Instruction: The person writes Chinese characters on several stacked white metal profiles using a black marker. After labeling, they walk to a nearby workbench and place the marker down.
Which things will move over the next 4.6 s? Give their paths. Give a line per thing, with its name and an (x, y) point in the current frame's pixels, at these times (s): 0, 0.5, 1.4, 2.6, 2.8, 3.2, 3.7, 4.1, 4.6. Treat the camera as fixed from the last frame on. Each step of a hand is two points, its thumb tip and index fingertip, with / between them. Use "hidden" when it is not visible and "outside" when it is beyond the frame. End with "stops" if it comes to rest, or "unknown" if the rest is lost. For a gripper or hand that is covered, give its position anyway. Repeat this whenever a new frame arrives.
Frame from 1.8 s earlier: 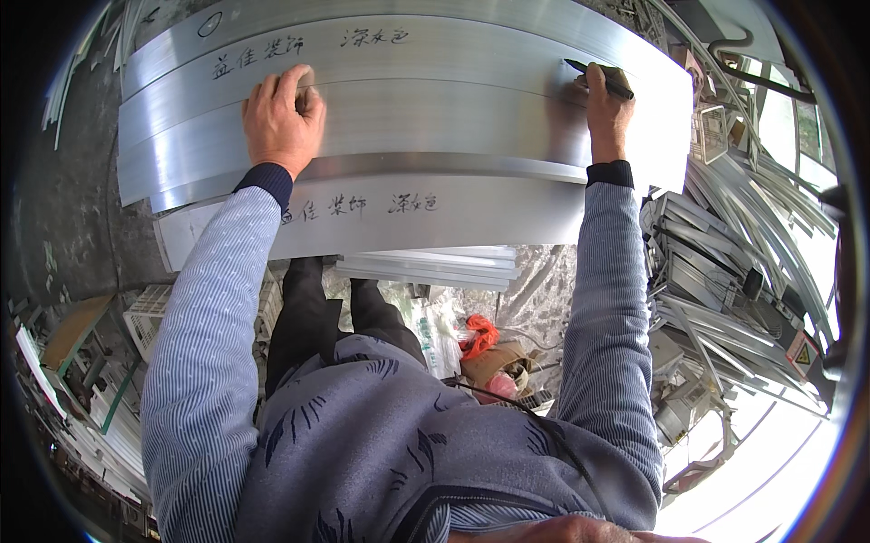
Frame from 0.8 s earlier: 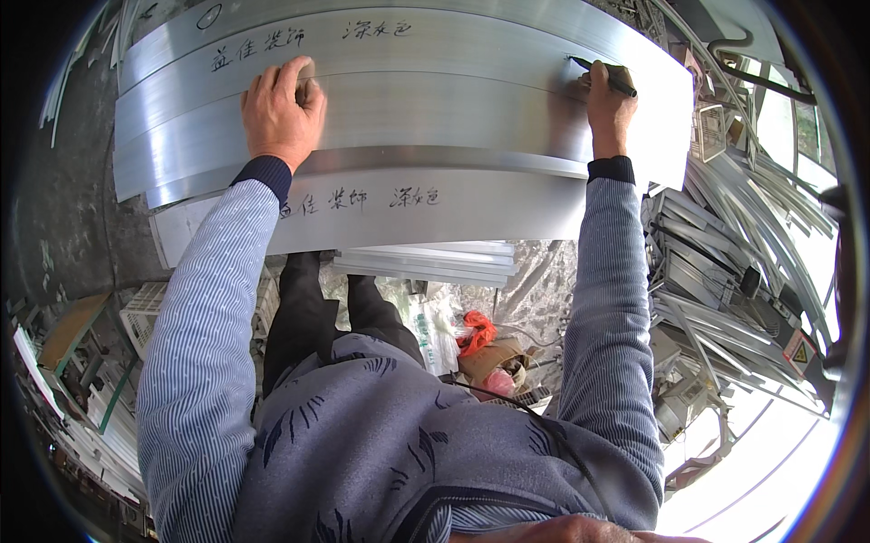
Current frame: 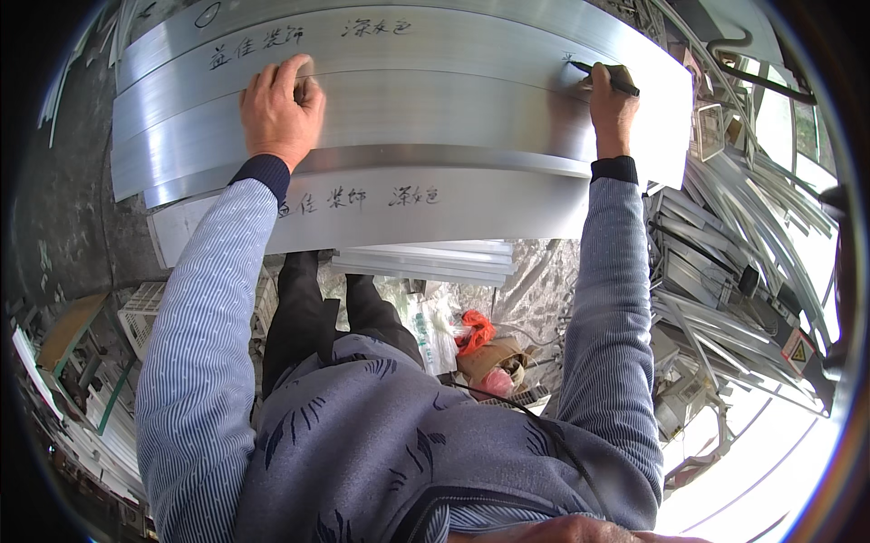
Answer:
black marker pen: (605, 77) (613, 78) (619, 77) (622, 81) (623, 85) (621, 84) (629, 83) stops
right hand: (597, 66)/(595, 73) (607, 69)/(604, 75) (614, 66)/(611, 74) (616, 71)/(613, 79) (617, 72)/(614, 80) (616, 73)/(611, 80) (625, 73)/(619, 78) (627, 74)/(620, 80) (632, 74)/(626, 79)

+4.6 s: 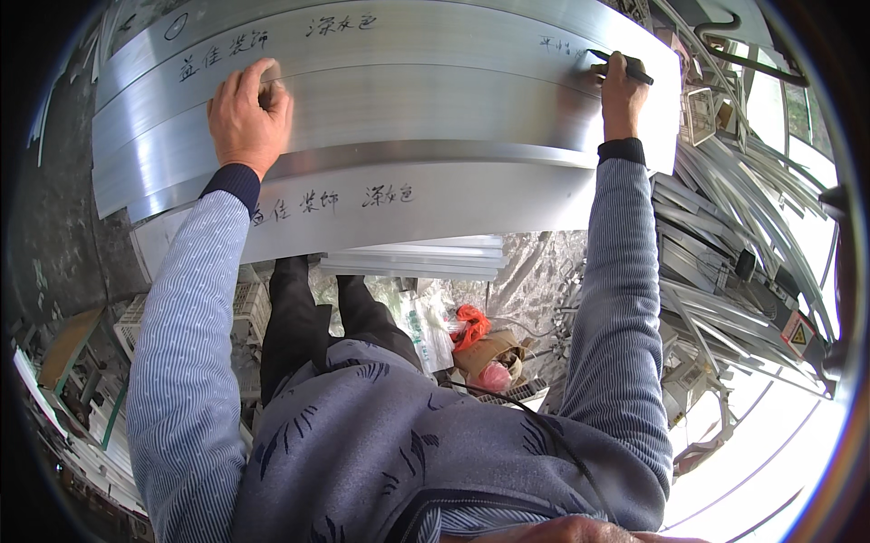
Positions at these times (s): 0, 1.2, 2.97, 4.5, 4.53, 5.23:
black marker pen: (620, 67) (623, 73) (634, 81) (642, 85) stops
right hand: (615, 56)/(610, 63) (617, 63)/(611, 68) (630, 71)/(622, 75) (635, 75)/(630, 78) stops

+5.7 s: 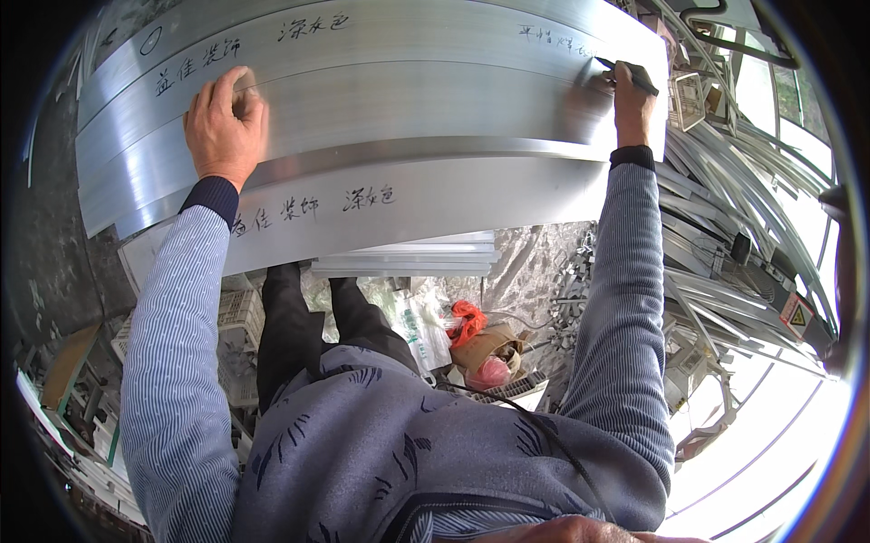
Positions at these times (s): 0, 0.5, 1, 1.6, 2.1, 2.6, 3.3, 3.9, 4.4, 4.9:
black marker pen: (628, 75) (626, 75) (633, 80) (615, 219) (474, 364) (472, 391) (528, 341) (542, 237) (496, 191) (496, 198)
left hand: (248, 94)/(245, 72) (249, 94)/(244, 71) (250, 93)/(244, 72) (253, 93)/(247, 69) (263, 82)/(257, 63) (277, 99)/(272, 91) (327, 183)/(322, 168) (337, 180)/(335, 151) stops
right hand: (617, 65)/(613, 66) (619, 66)/(615, 67) (627, 72)/(622, 74) (617, 210)/(608, 197) (474, 359)/(470, 344) (473, 387)/(475, 376) (523, 337)/(523, 328) (528, 235)/(534, 223) (484, 189)/(490, 180) (486, 194)/(491, 189)

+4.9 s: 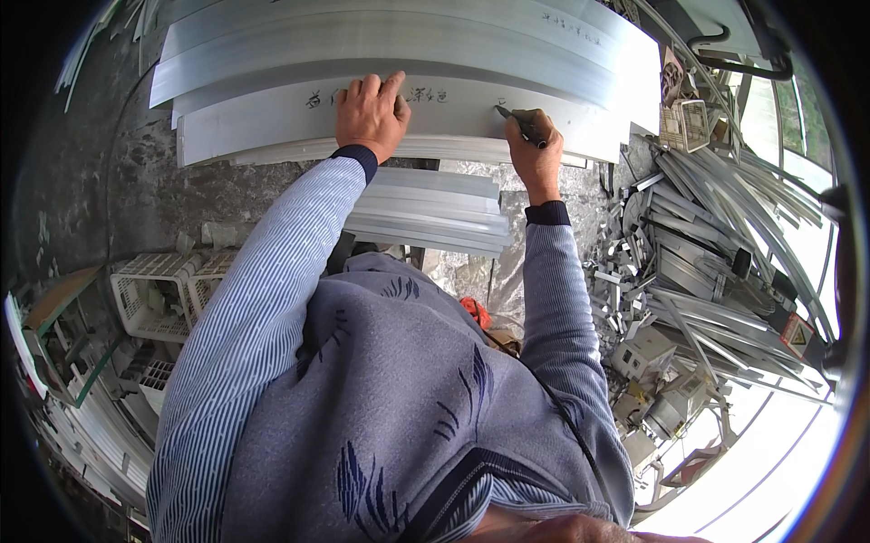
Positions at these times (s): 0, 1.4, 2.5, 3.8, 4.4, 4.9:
black marker pen: (522, 125) (544, 118) (548, 124) (555, 120) stops
right hand: (514, 121)/(518, 118) (535, 112)/(535, 115) (540, 116)/(540, 119) (549, 115)/(547, 120) stops

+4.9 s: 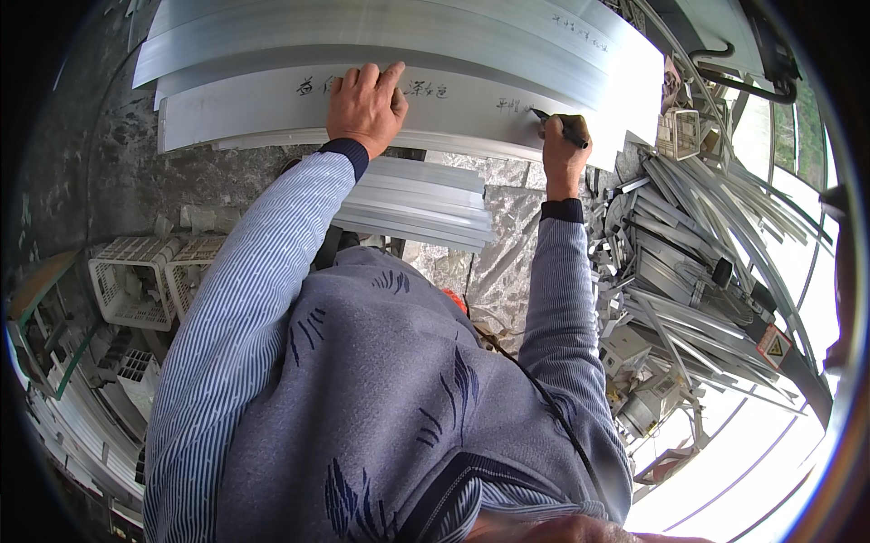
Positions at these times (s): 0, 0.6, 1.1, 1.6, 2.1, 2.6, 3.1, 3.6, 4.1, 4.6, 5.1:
black marker pen: (559, 126) (560, 130) (566, 128) (568, 131) (573, 129) (570, 133) (581, 132) stops
right hand: (553, 118)/(550, 122) (554, 123)/(552, 127) (561, 120)/(559, 122) (562, 122)/(559, 126) (567, 122)/(563, 126) (565, 125)/(563, 129) (575, 123)/(573, 126) stops

